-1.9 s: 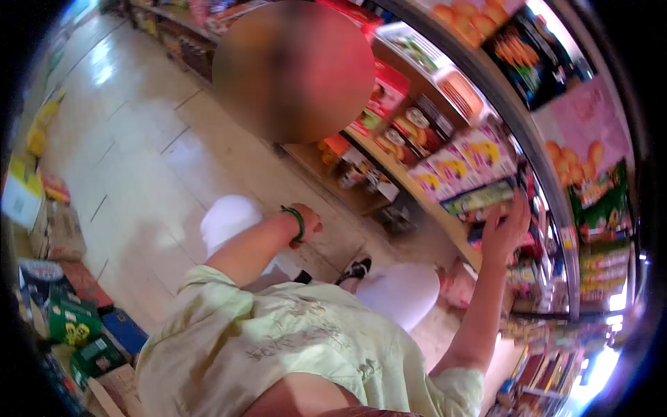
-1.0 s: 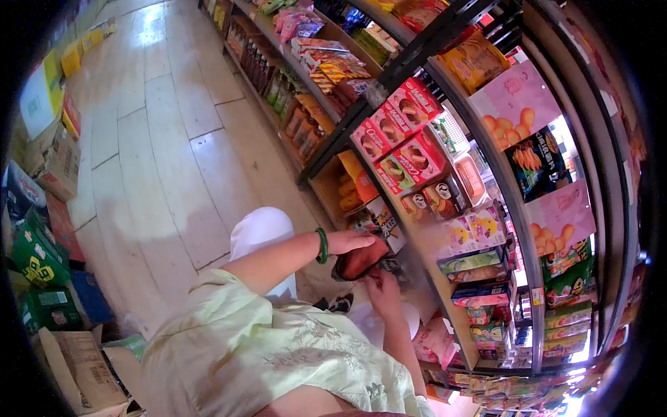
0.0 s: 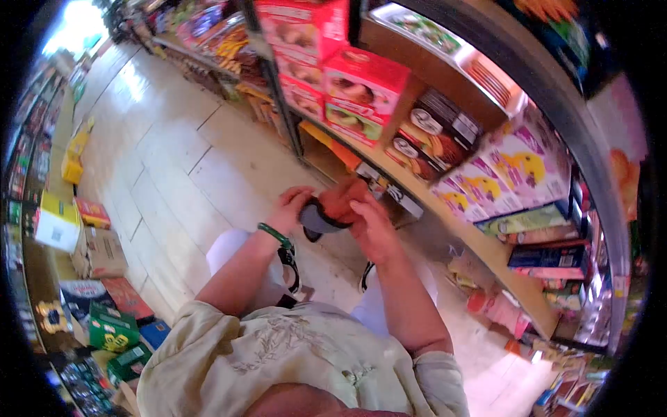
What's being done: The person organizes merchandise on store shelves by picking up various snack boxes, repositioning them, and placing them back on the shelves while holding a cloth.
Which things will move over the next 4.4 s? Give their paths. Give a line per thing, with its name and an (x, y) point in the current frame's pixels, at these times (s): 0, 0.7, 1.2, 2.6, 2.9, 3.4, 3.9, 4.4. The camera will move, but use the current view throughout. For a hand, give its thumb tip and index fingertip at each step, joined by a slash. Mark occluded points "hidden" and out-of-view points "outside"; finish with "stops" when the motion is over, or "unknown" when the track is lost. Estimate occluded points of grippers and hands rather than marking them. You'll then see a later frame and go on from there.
reddish-brown and gray cloth: (333, 206) (339, 229) (308, 215) (203, 232) (204, 232) (214, 222) (213, 230) (228, 221)
left hand: (306, 191)/(314, 192) (334, 205)/(350, 202) (289, 197)/(301, 200) (179, 221)/(191, 215) (179, 218)/(193, 213) (192, 208)/(202, 205) (189, 215)/(200, 213) (207, 207)/(215, 206)
right hand: (353, 203)/(346, 186) (338, 215)/(330, 218) (337, 197)/(336, 192) outside unknown

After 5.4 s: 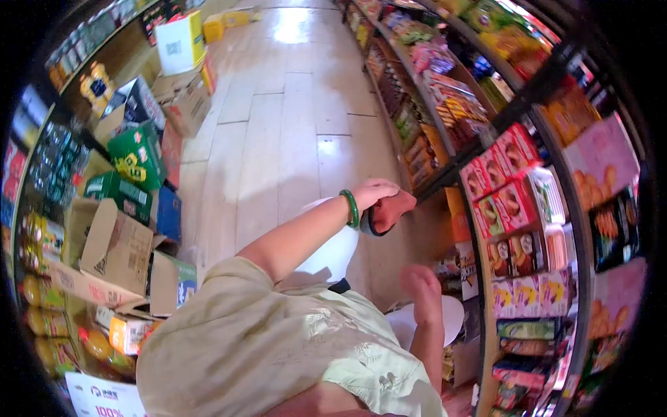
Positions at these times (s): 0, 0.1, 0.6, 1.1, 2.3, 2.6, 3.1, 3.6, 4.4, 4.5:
reddish-brown and gray cloth: (388, 213) (401, 228) (413, 271) (432, 229) (408, 243) (410, 245) (412, 248) (412, 249) (405, 254) (401, 261)
left hand: (395, 190)/(399, 192) (409, 208)/(415, 207) (405, 242)/(414, 240) (439, 212)/(449, 213) (415, 231)/(423, 228) (417, 235)/(426, 232) (420, 238)/(429, 236) (419, 240)/(427, 237) (418, 247)/(425, 243) (417, 250)/(425, 244)
right hand: (414, 274)/(411, 267) (414, 275)/(411, 268) (425, 268)/(426, 261) (440, 227)/(439, 222) (474, 233)/(488, 232) (474, 232)/(484, 235) (475, 232)/(485, 235) (478, 227)/(496, 228) (476, 232)/(490, 234) (473, 231)/(490, 227)

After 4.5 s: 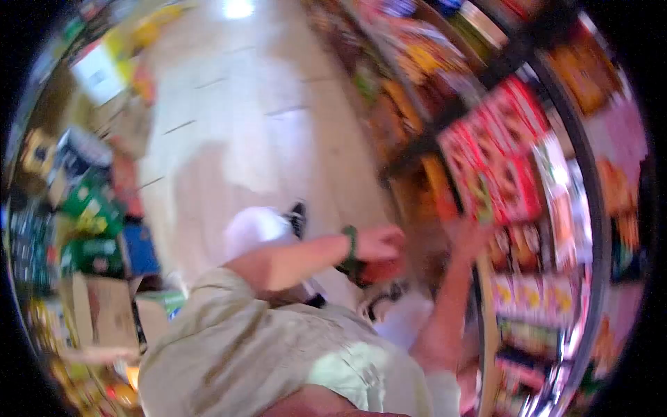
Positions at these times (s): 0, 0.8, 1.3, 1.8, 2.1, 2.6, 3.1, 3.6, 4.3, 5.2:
reddish-brown and gray cloth: (377, 269) (383, 268) (382, 270) (375, 261) (375, 249) (447, 219) (489, 206) (499, 149) (498, 183) (469, 213)
stack of red and green Chocopai boxes: (502, 192) (499, 194) (499, 194) (494, 205) (474, 254) (455, 276) (472, 291) (476, 292) (472, 299) (473, 281)
left hand: (395, 255)/(405, 244) (398, 251)/(406, 244) (398, 256)/(408, 244) (389, 246)/(395, 240) (386, 239)/(391, 233) (455, 210)/(462, 193) (473, 212)/(491, 202) (490, 168)/(492, 155) (482, 181)/(484, 170) (442, 225)/(443, 220)
right hand: (464, 214)/(486, 208) (471, 212)/(496, 223) (464, 210)/(494, 218) (460, 225)/(493, 228) (441, 268)/(464, 259) (422, 290)/(445, 276) (438, 297)/(450, 284) (444, 300)/(458, 282) (444, 302)/(452, 291) (440, 288)/(456, 280)

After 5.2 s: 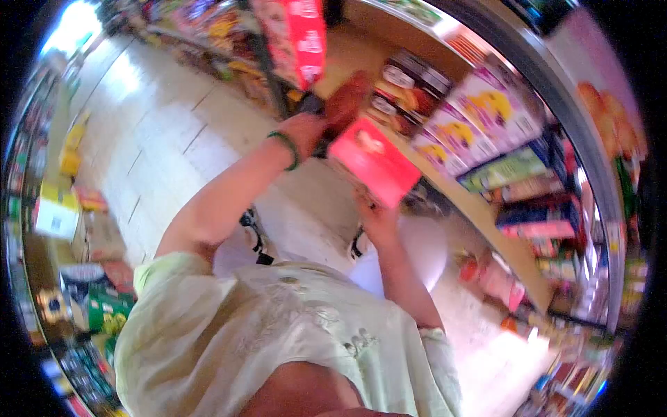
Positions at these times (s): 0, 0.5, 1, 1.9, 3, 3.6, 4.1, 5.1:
reddish-brown and gray cloth: (339, 106) (277, 175) (264, 199) (255, 198) (299, 138) (325, 129) (328, 124) (321, 124)
stack of red and green Chocopai boxes: (373, 163) (354, 168) (328, 105) (335, 67) (338, 68) (346, 65) (356, 63) (361, 64)
left hand: (318, 136)/(320, 131) (264, 147)/(272, 140) (269, 174)/(281, 165) (263, 178)/(273, 169) (309, 114)/(299, 84) (336, 105)/(316, 81) (339, 101)/(332, 79) (335, 100)/(330, 79)
right hand: (358, 192)/(368, 174) (345, 198)/(371, 170) (321, 145)/(355, 118) (331, 109)/(354, 94) (354, 128)/(370, 114) (374, 133)/(376, 121) (397, 141)/(394, 133) (399, 139)/(396, 132)

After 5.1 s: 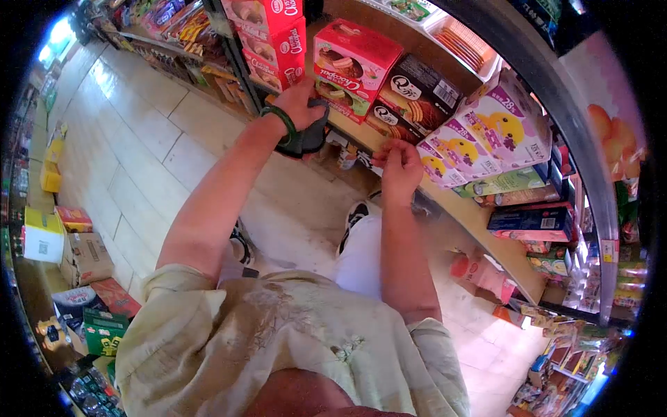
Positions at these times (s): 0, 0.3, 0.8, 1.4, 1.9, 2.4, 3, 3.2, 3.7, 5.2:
reddish-brown and gray cloth: (307, 133) (291, 164) (248, 211) (241, 210) (248, 212) (247, 207) (222, 187) (226, 156) (282, 63) (287, 61)
stack of three red Chocopai boxes: (268, 40) (268, 40) (268, 40) (262, 32) (272, 32) (257, 43) (306, 172) (337, 188) (372, 186) (367, 167)
left hand: (322, 107)/(316, 84) (299, 137)/(293, 120) (254, 186)/(251, 173) (247, 193)/(247, 176) (256, 195)/(256, 179) (248, 182)/(247, 170) (205, 156)/(213, 165) (195, 111)/(212, 116) (288, 94)/(288, 82) (285, 84)/(290, 80)
right hand: (393, 149)/(390, 142) (379, 148)/(378, 137) (319, 150)/(319, 142) (263, 76)/(290, 51) (267, 73)/(299, 54) (250, 93)/(275, 63) (298, 225)/(304, 196) (318, 229)/(324, 209) (341, 215)/(343, 201) (334, 204)/(342, 188)

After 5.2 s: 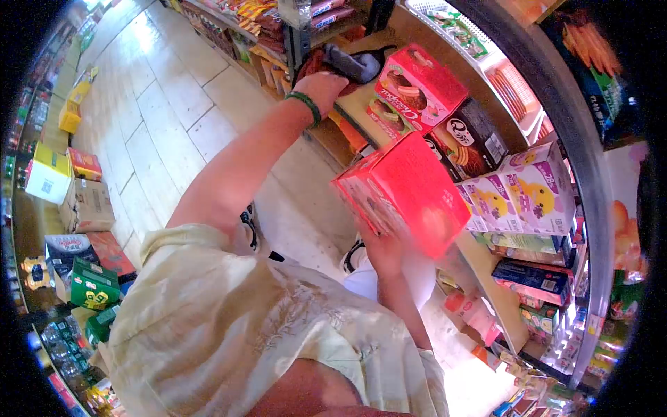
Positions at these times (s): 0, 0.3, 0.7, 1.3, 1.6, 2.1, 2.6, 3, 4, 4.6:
reddish-brown and gray cloth: (344, 66) (322, 116) (267, 181) (226, 171) (216, 168) (220, 165) (222, 167) (227, 170) (232, 179) (234, 179)
stack of three red Chocopai boxes: (401, 195) (395, 185) (373, 178) (329, 112) (337, 52) (345, 38) (356, 26) (361, 26) (347, 28) (343, 28)
left hand: (337, 88)/(342, 85) (310, 149)/(316, 145) (260, 166)/(273, 157) (210, 136)/(222, 140) (200, 132)/(210, 138) (208, 129)/(216, 136) (214, 131)/(222, 137) (222, 135)/(228, 140) (233, 141)/(238, 148) (240, 145)/(243, 151)
right hand: (359, 220)/(369, 206) (357, 218)/(367, 203) (339, 221)/(355, 199) (302, 164)/(324, 134) (307, 111)/(334, 80) (314, 83)/(353, 57) (331, 73)/(360, 57) (332, 73)/(361, 54) (357, 11)/(428, 3) (360, 11)/(382, 3)

